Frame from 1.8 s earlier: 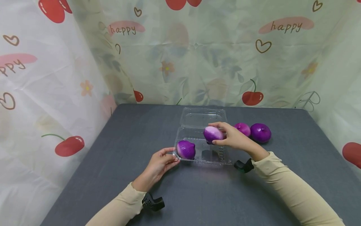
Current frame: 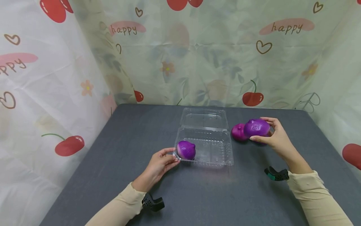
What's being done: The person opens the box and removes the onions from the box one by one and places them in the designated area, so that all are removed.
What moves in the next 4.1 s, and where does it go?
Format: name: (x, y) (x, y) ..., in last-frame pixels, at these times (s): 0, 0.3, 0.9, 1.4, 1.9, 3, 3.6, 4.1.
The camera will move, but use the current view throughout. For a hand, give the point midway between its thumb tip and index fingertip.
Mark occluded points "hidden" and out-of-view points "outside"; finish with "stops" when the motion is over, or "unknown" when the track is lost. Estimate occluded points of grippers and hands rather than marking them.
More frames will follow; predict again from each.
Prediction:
purple onion: (257, 129) (251, 138) (245, 147) (244, 149) stops
right hand: (253, 126) (248, 136) (242, 144) (242, 146) (241, 146) (244, 134) (218, 119) (189, 133)

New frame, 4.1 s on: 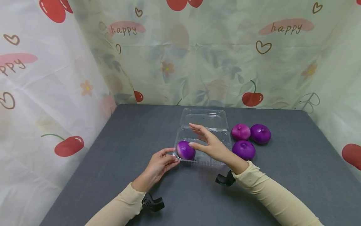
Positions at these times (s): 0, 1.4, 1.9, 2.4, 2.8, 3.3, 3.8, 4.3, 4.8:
purple onion: (186, 150) (194, 141) (222, 118) (253, 114) (270, 125) (269, 145) (266, 151) stops
right hand: (189, 133) (191, 139) (218, 117) (249, 113) (263, 123) (261, 144) (259, 150) stops

